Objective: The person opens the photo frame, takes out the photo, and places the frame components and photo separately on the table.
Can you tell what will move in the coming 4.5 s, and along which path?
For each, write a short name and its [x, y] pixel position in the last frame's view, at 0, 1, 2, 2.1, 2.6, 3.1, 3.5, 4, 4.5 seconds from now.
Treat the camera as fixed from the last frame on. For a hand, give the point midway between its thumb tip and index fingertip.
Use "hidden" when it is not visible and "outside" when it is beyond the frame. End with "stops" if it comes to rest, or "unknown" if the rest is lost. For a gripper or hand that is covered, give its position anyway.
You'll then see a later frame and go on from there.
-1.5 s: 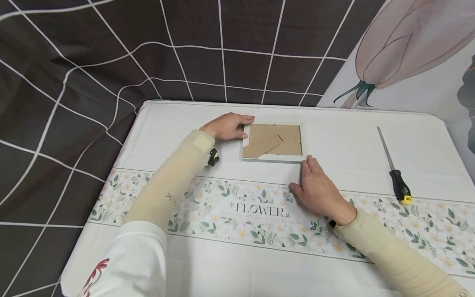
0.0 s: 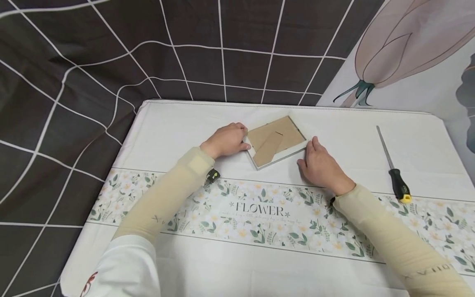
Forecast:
left hand: [251, 140] [255, 155] [271, 165] [273, 166] [277, 170] [270, 167] [267, 161] [281, 160] [271, 156]
right hand: [310, 150] [311, 136] [306, 127] [305, 126] [304, 122] [304, 120] [306, 116] [302, 119] [290, 132]

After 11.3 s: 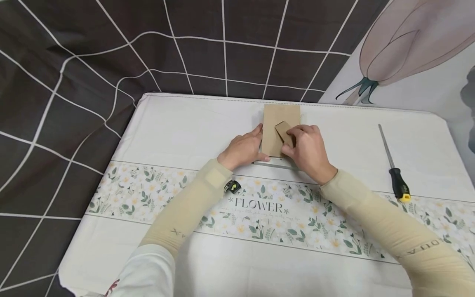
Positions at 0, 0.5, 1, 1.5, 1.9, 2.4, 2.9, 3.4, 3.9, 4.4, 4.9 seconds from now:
brown backing board with stand: [281, 131] [284, 130] [282, 130] [287, 125] [300, 124] [319, 119] [335, 120] [347, 126] [349, 133] [351, 143] [354, 148]
right hand: [293, 139] [294, 138] [294, 137] [301, 134] [314, 133] [337, 127] [355, 126] [367, 131] [369, 136] [369, 148] [371, 155]

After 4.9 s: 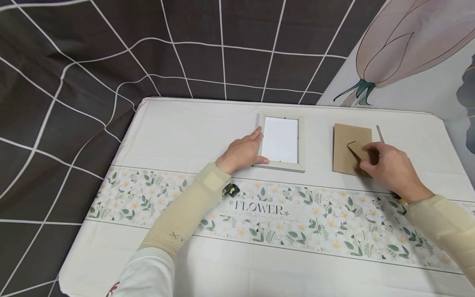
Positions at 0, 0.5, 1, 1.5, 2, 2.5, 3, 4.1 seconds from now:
right hand: [369, 156] [373, 158] [373, 161] [372, 164] [372, 164] [370, 162] [353, 155] [311, 120]

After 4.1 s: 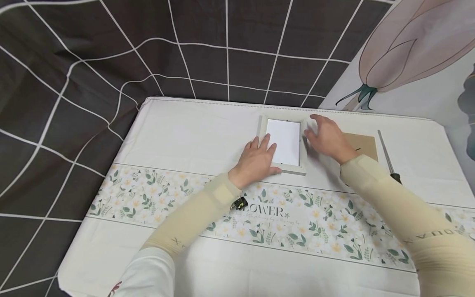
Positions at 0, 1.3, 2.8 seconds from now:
pale green photo frame: [283, 144] [282, 144] [292, 137]
right hand: [313, 123] [303, 121] [326, 102]

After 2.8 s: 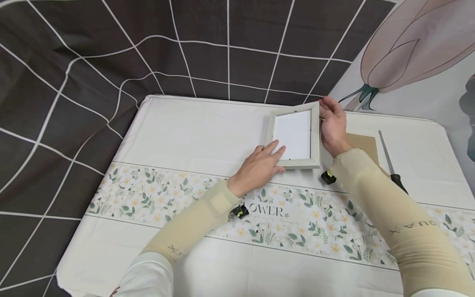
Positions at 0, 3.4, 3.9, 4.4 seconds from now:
pale green photo frame: [293, 137] [301, 120] [301, 113] [301, 107]
left hand: [289, 159] [291, 141] stops

